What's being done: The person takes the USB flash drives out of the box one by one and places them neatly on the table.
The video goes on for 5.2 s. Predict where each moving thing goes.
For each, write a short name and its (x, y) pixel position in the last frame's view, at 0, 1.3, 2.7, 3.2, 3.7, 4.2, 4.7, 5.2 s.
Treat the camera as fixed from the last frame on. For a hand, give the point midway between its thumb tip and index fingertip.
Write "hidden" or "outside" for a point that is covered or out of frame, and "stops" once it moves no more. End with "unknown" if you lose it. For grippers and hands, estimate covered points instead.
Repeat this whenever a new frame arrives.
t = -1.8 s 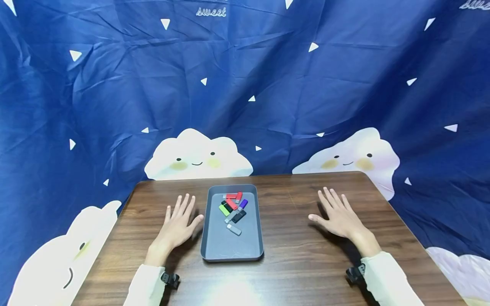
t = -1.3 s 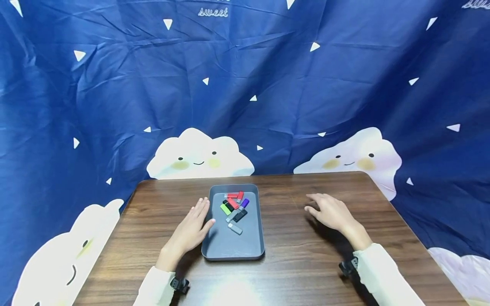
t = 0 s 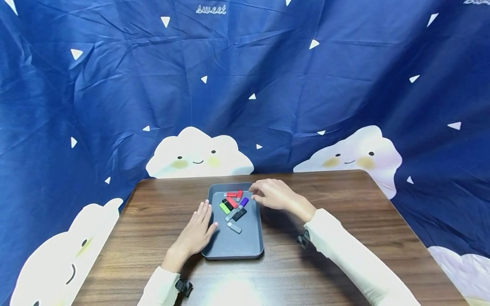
right hand: (256, 195) (234, 195) (232, 198) (233, 204) stops

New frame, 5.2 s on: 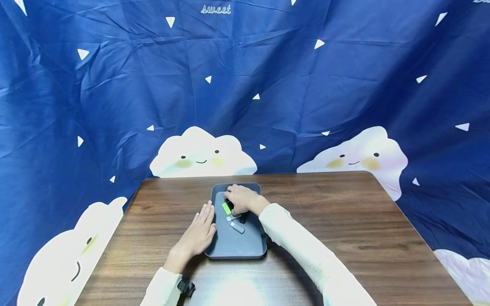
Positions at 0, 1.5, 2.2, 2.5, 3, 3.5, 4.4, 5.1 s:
black USB flash drive: (230, 204) (232, 202) (239, 201) (242, 201) (247, 199) (257, 194) (266, 192) (274, 191)
right hand: (234, 204) (235, 202) (242, 201) (245, 200) (251, 198) (260, 194) (270, 192) (278, 191)

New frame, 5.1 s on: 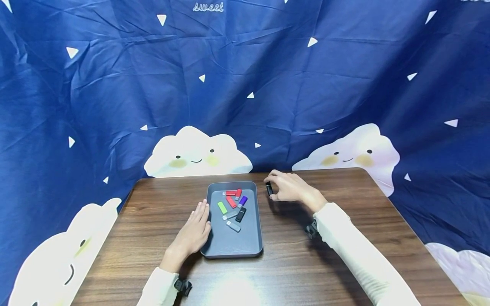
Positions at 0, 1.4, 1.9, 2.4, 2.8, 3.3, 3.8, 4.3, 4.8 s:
black USB flash drive: (269, 190) (275, 192) stops

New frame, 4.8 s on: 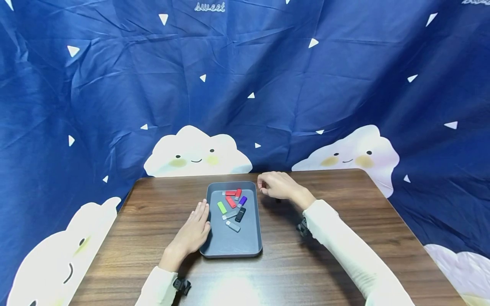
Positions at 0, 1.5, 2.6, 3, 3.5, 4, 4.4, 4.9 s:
right hand: (267, 189) (251, 193) (242, 196) (239, 198) (236, 201) (232, 202) (228, 204) (226, 206)

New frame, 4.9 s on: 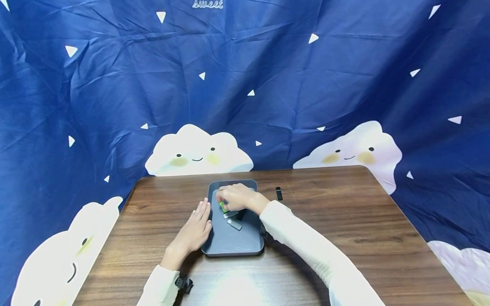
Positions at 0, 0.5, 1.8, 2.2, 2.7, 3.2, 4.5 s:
lime green USB flash drive: (223, 207) (223, 205) (222, 208) (223, 208) (224, 208) (227, 207) (243, 196)
right hand: (227, 205) (226, 205) (232, 207) (228, 207) (229, 211) (230, 209) (246, 197)

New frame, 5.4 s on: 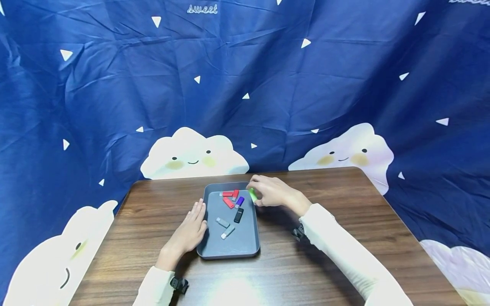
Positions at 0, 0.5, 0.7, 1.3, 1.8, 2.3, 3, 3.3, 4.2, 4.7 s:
lime green USB flash drive: (253, 196) (256, 194) (259, 194) (266, 191) (270, 190) (275, 190) (281, 190) (283, 191) stops
right hand: (257, 196) (260, 194) (262, 194) (269, 191) (274, 191) (279, 190) (285, 189) (287, 189) (289, 191) (290, 193)

